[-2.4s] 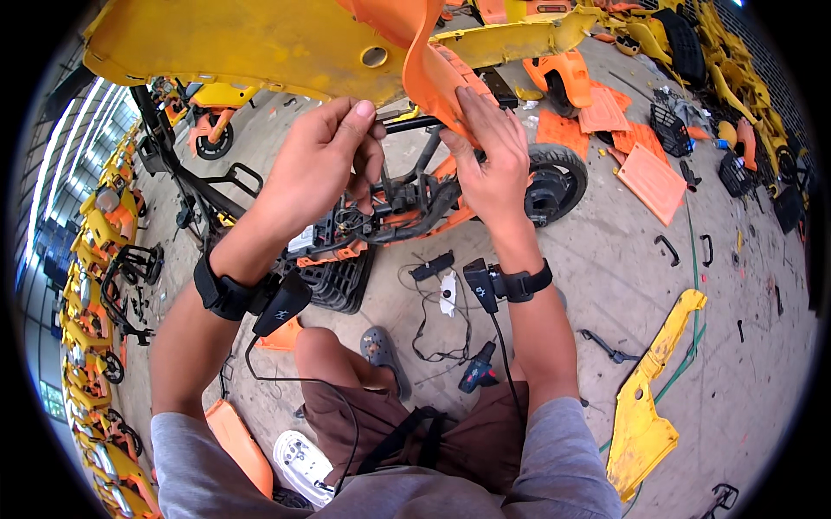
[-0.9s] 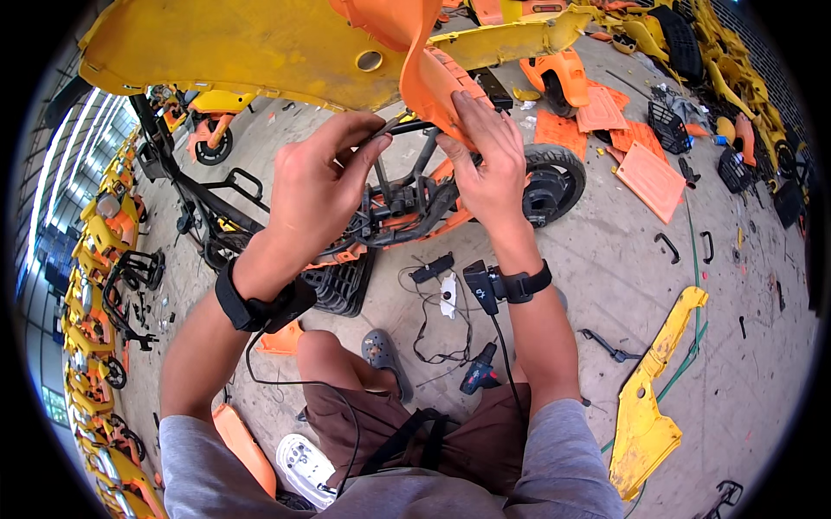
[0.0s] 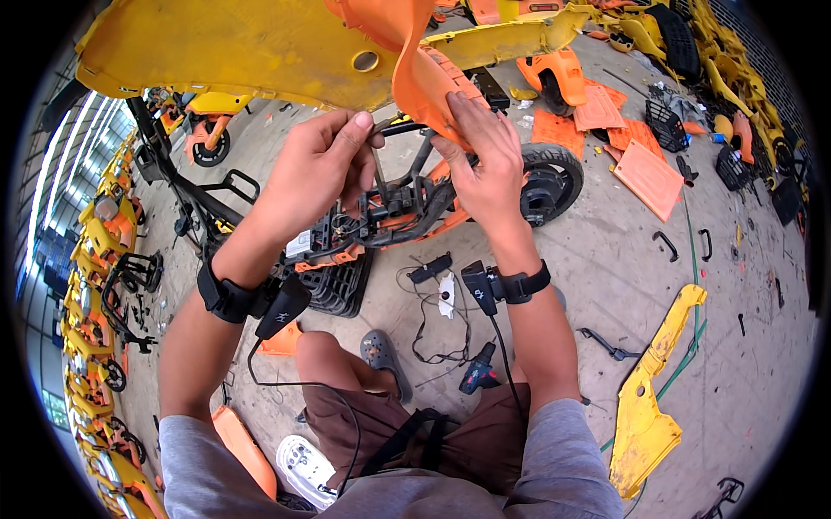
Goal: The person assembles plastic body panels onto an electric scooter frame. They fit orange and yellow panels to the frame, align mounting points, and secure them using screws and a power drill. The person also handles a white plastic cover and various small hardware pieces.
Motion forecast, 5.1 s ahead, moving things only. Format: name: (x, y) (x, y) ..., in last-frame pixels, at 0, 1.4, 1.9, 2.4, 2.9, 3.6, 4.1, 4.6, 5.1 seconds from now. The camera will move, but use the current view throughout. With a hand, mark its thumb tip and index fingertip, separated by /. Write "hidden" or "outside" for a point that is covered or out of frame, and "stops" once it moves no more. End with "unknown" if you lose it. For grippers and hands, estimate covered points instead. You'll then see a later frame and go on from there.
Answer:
yellow side panel with attached orange cover: (343, 47) (348, 45) (346, 39) (338, 53) (328, 20) (332, 35) (362, 50) (453, 109) (431, 111)
left hand: (372, 119)/(375, 141) (401, 123)/(397, 119) (348, 202)/(353, 209) (236, 404)/(243, 409) (323, 397)/(330, 408) (441, 308)/(439, 305) (442, 305)/(440, 302) (447, 327)/(439, 321) (440, 338)/(439, 339)

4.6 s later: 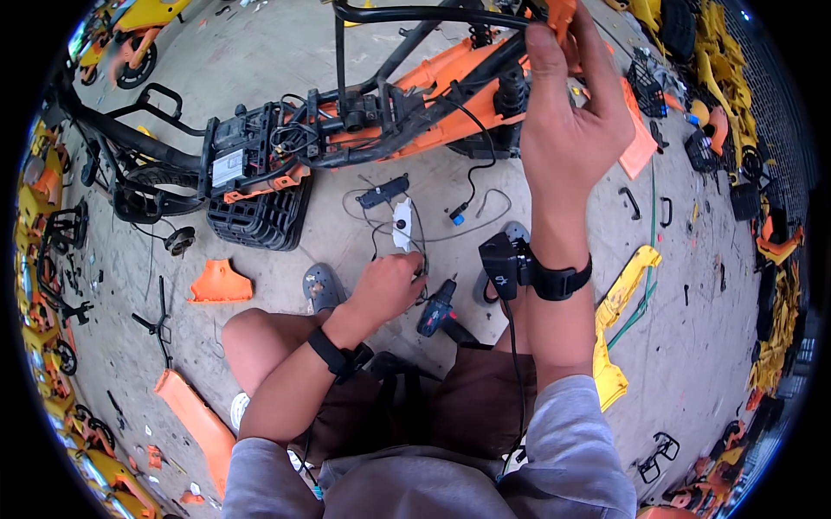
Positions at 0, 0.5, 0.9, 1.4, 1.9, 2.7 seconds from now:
yellow side panel with attached orange cover: (552, 10) outside outside (530, 56) outside hidden
left hand: (423, 279)/(413, 271) (404, 283)/(401, 282) (380, 321)/(381, 321) (374, 330)/(379, 323) (380, 313)/(383, 310) unknown
right hand: (529, 39)/(562, 9) (542, 45)/(583, 11) (520, 34)/(536, 13) (570, 62)/(586, 36) (505, 31)/(526, 16) (481, 67)/(537, 20)

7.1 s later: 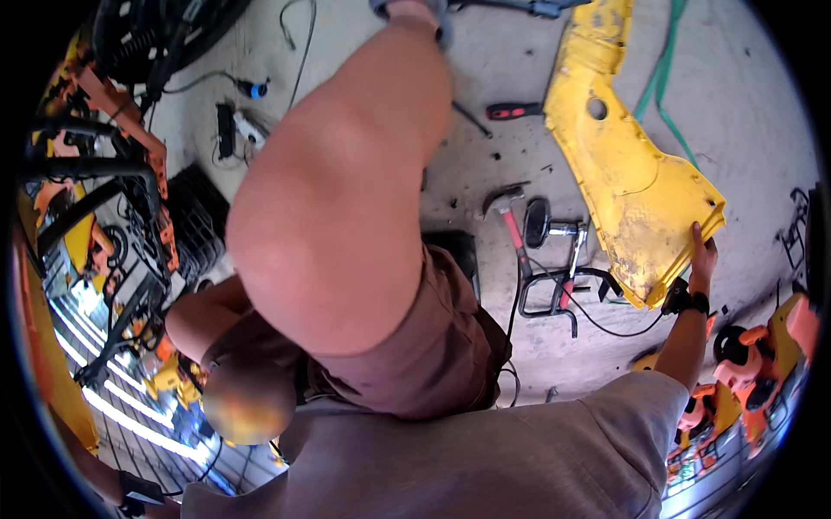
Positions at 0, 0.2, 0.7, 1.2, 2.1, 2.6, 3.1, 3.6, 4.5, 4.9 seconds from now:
yellow side panel with attached orange cover: hidden hidden hidden hidden hidden hidden outside outside (547, 106) (449, 1)
yellow side panel with long arm: (630, 182) (648, 197) (663, 286) (667, 269) (654, 290) (657, 295) (663, 296) (667, 306) (661, 309) (718, 366)
right hand: (695, 224)/(697, 229) (728, 240)/(724, 242) (681, 337)/(692, 335) (669, 319)/(688, 312) (634, 336)/(661, 328) (656, 340)/(674, 333) (646, 362)/(662, 355) (654, 350)/(670, 346) (658, 347)/(672, 342) (703, 413)/(719, 408)

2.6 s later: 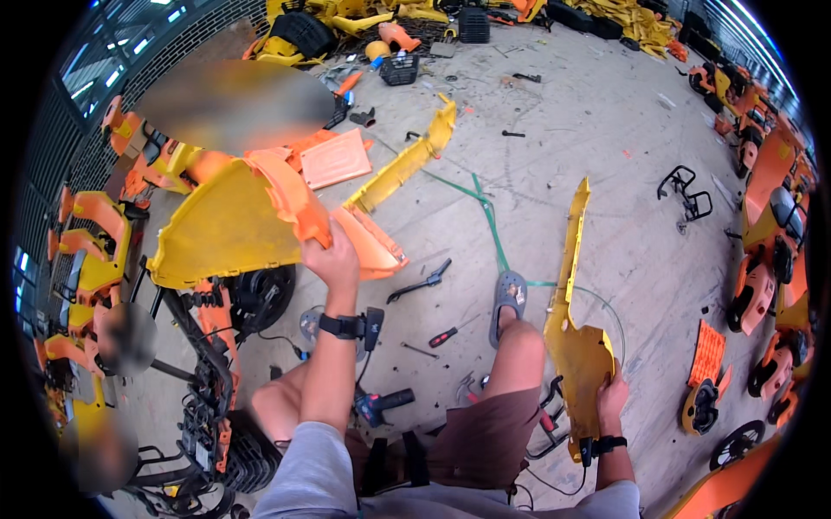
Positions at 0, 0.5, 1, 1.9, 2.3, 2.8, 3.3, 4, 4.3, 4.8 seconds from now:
yellow side panel with attached orange cover: (260, 221) (363, 254) (378, 278) (423, 311) (385, 293) (358, 291) (349, 307) (355, 307) (357, 308) (364, 312)
yellow side panel with long arm: (578, 357) (586, 354) (598, 356) (599, 362) (624, 323) (502, 223) (441, 297) (437, 280) (440, 288) (445, 301)
left hand: (332, 220)/(322, 215) (440, 274)/(431, 268) (330, 313)/(307, 292) (433, 337)/(421, 315) (371, 292)/(360, 278) (338, 303)/(322, 291) (332, 335)/(331, 316) (332, 340)/(332, 317) (338, 343)/(336, 316) (341, 352)/(336, 327)
right hand: (609, 375)/(616, 358) (614, 388)/(622, 375) (618, 381)/(627, 367) (622, 378)/(629, 365) (661, 343)/(669, 326) (555, 238)/(564, 210) (472, 304)/(471, 275) (460, 292)/(455, 260) (466, 294)/(464, 266) (472, 310)/(472, 287)

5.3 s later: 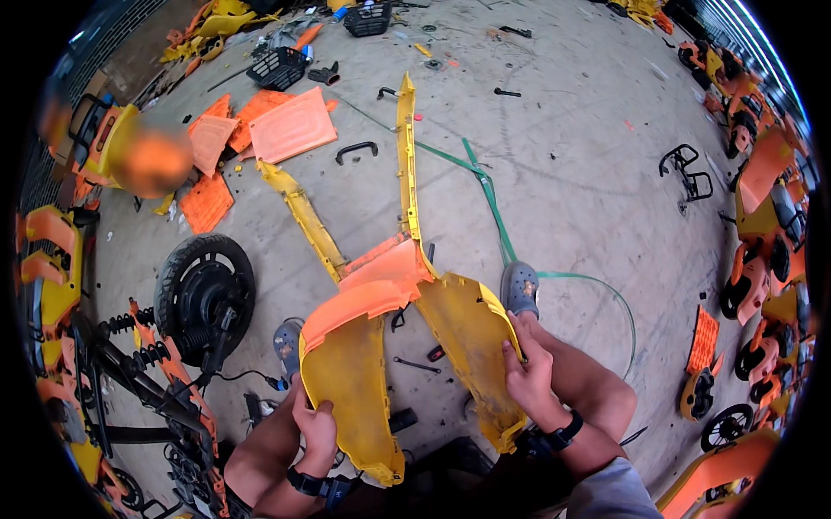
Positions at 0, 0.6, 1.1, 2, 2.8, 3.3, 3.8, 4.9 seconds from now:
yellow side panel with attached orange cover: (348, 344) (357, 349) (359, 357) (353, 339) (351, 351) (346, 344) (345, 336) (329, 349)
yellow side panel with long arm: (467, 331) (468, 338) (467, 341) (466, 349) (463, 323) (469, 321) (471, 314) (465, 322)
left hand: (329, 402)/(319, 374) (334, 403)/(325, 379) (342, 409)/(331, 381) (324, 375)/(322, 343) (326, 374)/(320, 336) (319, 400)/(311, 363) (324, 397)/(310, 357) (288, 408)/(276, 366)
right hand: (511, 343)/(512, 314) (496, 353)/(496, 324) (496, 356)/(496, 320) (468, 302)/(465, 269) (478, 273)/(466, 236) (496, 303)/(489, 255) (507, 318)/(498, 270) (508, 303)/(504, 261)

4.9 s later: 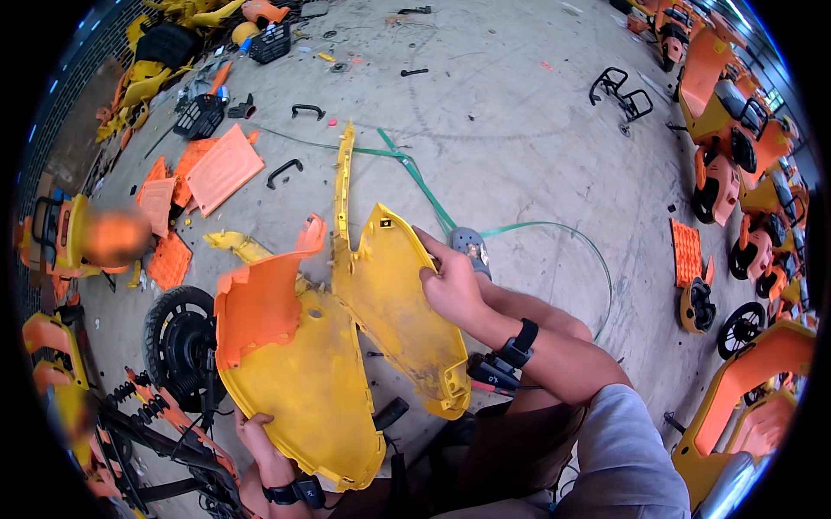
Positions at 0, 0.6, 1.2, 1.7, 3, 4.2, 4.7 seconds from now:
yellow side panel with attached orange cover: (292, 357) (294, 356) (299, 354) (292, 360) (322, 339) (226, 269) (213, 268)
yellow side panel with long arm: (396, 298) (382, 303) (382, 305) (383, 304) (384, 300) (373, 261) (359, 260)
left hand: (271, 419)/(252, 384) (285, 406)/(255, 370) (286, 397)/(262, 372) (276, 396)/(251, 370) (271, 396)/(280, 374) (238, 305)/(227, 279) (187, 296)/(183, 274)
right hand: (433, 270)/(419, 231) (421, 295)/(395, 263) (397, 295)/(386, 257) (399, 298)/(383, 251) (417, 295)/(396, 251) (417, 262)/(413, 214) (407, 262)/(409, 209)

